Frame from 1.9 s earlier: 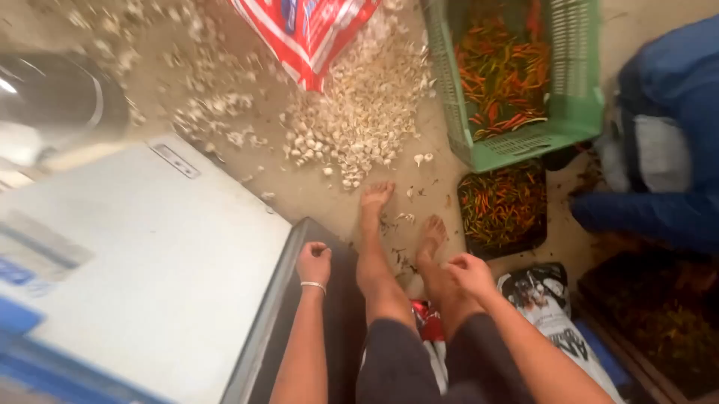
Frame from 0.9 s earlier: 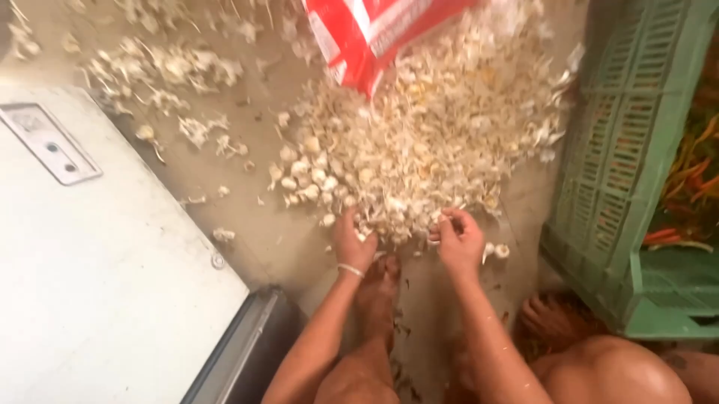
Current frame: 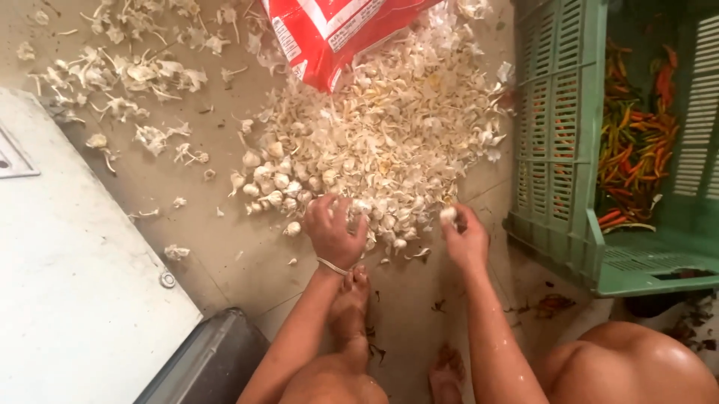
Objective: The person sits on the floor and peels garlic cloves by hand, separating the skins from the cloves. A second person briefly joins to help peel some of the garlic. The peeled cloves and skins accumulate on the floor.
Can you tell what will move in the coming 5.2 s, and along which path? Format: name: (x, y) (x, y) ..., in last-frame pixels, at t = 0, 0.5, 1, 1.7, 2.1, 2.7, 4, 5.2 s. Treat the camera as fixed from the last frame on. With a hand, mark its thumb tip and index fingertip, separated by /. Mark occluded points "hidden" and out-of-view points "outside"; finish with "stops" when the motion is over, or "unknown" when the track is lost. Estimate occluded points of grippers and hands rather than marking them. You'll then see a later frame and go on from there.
green plastic crate of chillies: (624, 146) (624, 146) (624, 146) (624, 146) (624, 146) (624, 146) (624, 146) outside
white garlic bulb: (448, 214) (417, 199) (454, 230) hidden hidden hidden hidden hidden
small garlic bulb: hidden hidden hidden hidden hidden (405, 213) (416, 220) (362, 208)
left hand: (359, 213)/(346, 201) (396, 224)/(397, 187) (408, 210)/(418, 197) (406, 222)/(423, 213) (411, 232)/(411, 211) (411, 220)/(408, 202) (426, 230)/(422, 214) (371, 213)/(353, 186)
right hand: (442, 220)/(450, 204) (412, 199)/(416, 184) (438, 231)/(454, 222) (537, 170)/(534, 164) (501, 159)/(513, 140) (433, 207)/(436, 196) (418, 213)/(405, 220) outside

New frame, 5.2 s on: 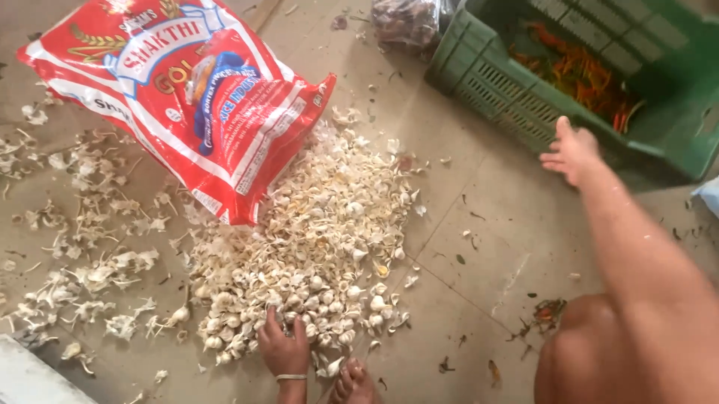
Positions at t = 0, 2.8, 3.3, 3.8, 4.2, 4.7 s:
green plastic crate of chillies: (584, 79) (510, 106) stops
papery garlic bulb: hidden (384, 271) (386, 312) (357, 309) (375, 290) (374, 287)
left hand: (298, 320)/(270, 308) (396, 274)/(382, 274) (392, 310)/(391, 309) (351, 306)/(353, 306) (376, 287)/(378, 289) (374, 287)/(379, 290)

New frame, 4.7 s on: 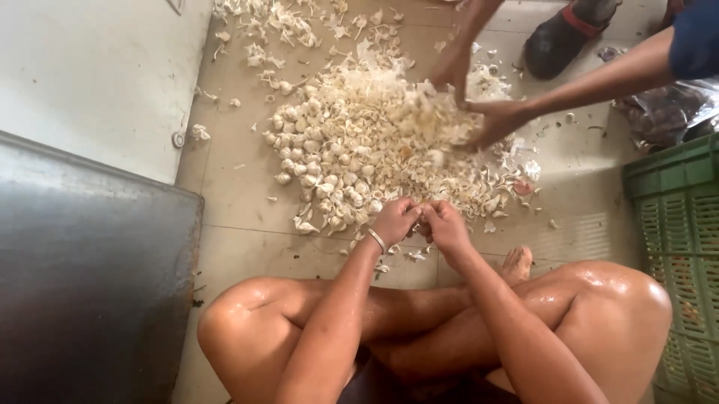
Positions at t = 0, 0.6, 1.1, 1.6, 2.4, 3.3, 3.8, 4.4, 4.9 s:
papery garlic bulb: (419, 210) (409, 192) (382, 199) (369, 189) (346, 189) (416, 201) (421, 196) (404, 188) (413, 198)
left hand: (420, 209)/(418, 217) (402, 183)/(399, 186) (397, 222)/(396, 205) (372, 200)/(374, 184) (352, 186)/(348, 178) (411, 192)/(415, 198) (418, 191)/(412, 197) (399, 180)/(402, 191) (414, 191)/(407, 196)
right hand: (425, 206)/(421, 210) (429, 199)/(433, 186) (422, 242)/(425, 234) (408, 186)/(420, 165) (395, 198)/(404, 172) (422, 202)/(418, 202) (424, 196)/(418, 206) (427, 196)/(424, 189) (426, 199)/(426, 202)

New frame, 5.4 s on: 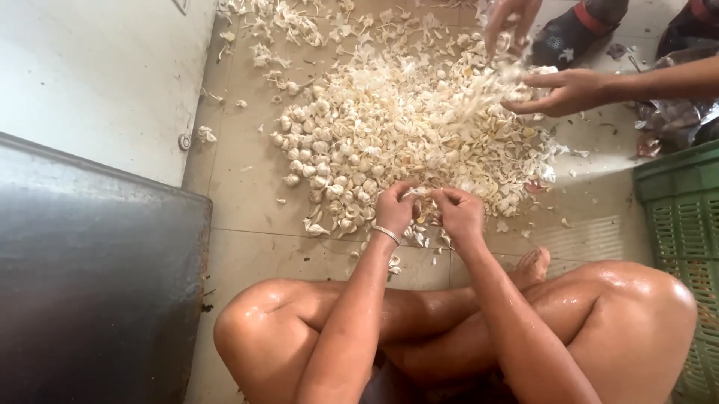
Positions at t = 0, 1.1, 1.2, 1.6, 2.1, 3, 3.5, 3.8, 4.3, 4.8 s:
garlic bulb piece: hidden hidden hidden hidden hidden (372, 178) (423, 192) (424, 191) (419, 184) (400, 186)
left hand: (414, 195)/(420, 184) (422, 194)/(423, 187) (422, 197)/(423, 187) (392, 213)/(396, 198) (386, 193)/(384, 179) (381, 180)/(377, 175) (425, 192)/(427, 201) (417, 185)/(417, 196) (411, 182)/(415, 185) (404, 186)/(402, 189)
right hand: (433, 192)/(431, 194) (451, 189)/(446, 182) (467, 144)/(464, 137) (462, 148)/(468, 128) (425, 235)/(434, 214) (411, 244)/(419, 231) (427, 201)/(429, 190) (425, 195)/(422, 192) (435, 190)/(440, 179) (431, 194)/(430, 191)

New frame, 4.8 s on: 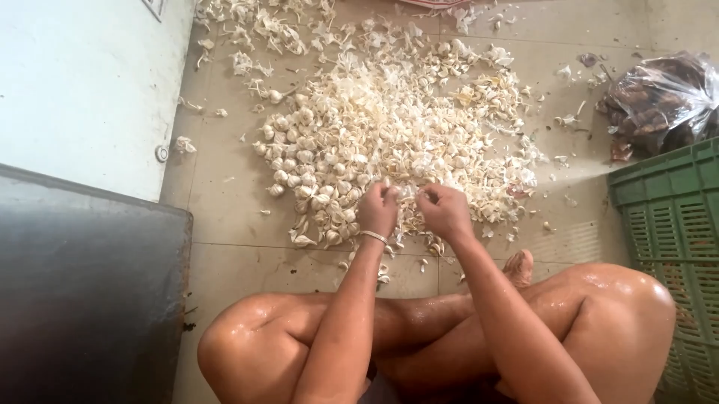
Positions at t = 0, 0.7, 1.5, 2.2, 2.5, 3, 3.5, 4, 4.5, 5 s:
garlic bulb piece: hidden hidden hidden hidden hidden (423, 228) (429, 203) (425, 193) stops
left hand: (393, 189)/(391, 192) (389, 210)/(394, 197) (435, 190)/(435, 193) (351, 75)/(305, 23) (344, 182)/(316, 160) (342, 174)/(322, 160) (434, 217)/(431, 211) (421, 198)/(425, 199) (418, 192)/(419, 198) (417, 190)/(420, 199)
right hand: (419, 196)/(418, 193) (473, 143)/(469, 139) (464, 154)/(473, 146) (418, 239)/(425, 219) (389, 199)/(407, 168) (420, 219)/(429, 212) (436, 200)/(439, 204) (433, 182)/(427, 196) (439, 182)/(436, 194) (430, 205)/(425, 202)

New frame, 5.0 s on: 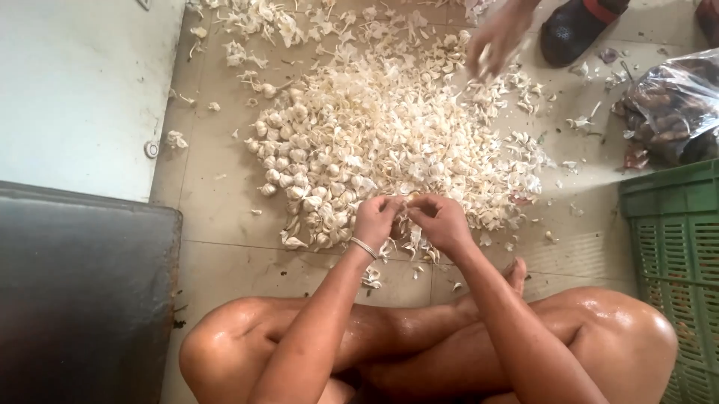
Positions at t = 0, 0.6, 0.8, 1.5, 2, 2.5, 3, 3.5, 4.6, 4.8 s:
garlic clove: hidden hidden hidden hidden hidden (400, 225) (420, 203) (427, 198) (419, 202) (418, 201)
left hand: (401, 197)/(404, 206) (287, 123)/(240, 92) (306, 133)/(262, 108) (308, 138)/(297, 130) (307, 136)/(303, 131) (368, 167)/(369, 164) (419, 205)/(423, 207) (422, 209)/(424, 192) (419, 199)/(416, 199) (420, 200)/(411, 202)
right hand: (413, 214)/(409, 209) (461, 179)/(463, 169) (417, 238)/(421, 230) (373, 230)/(387, 191) (368, 209)/(378, 183) (398, 236)/(405, 241) (420, 211)/(427, 207) (432, 202)/(432, 199) (418, 210)/(417, 205) (417, 210)/(416, 208)

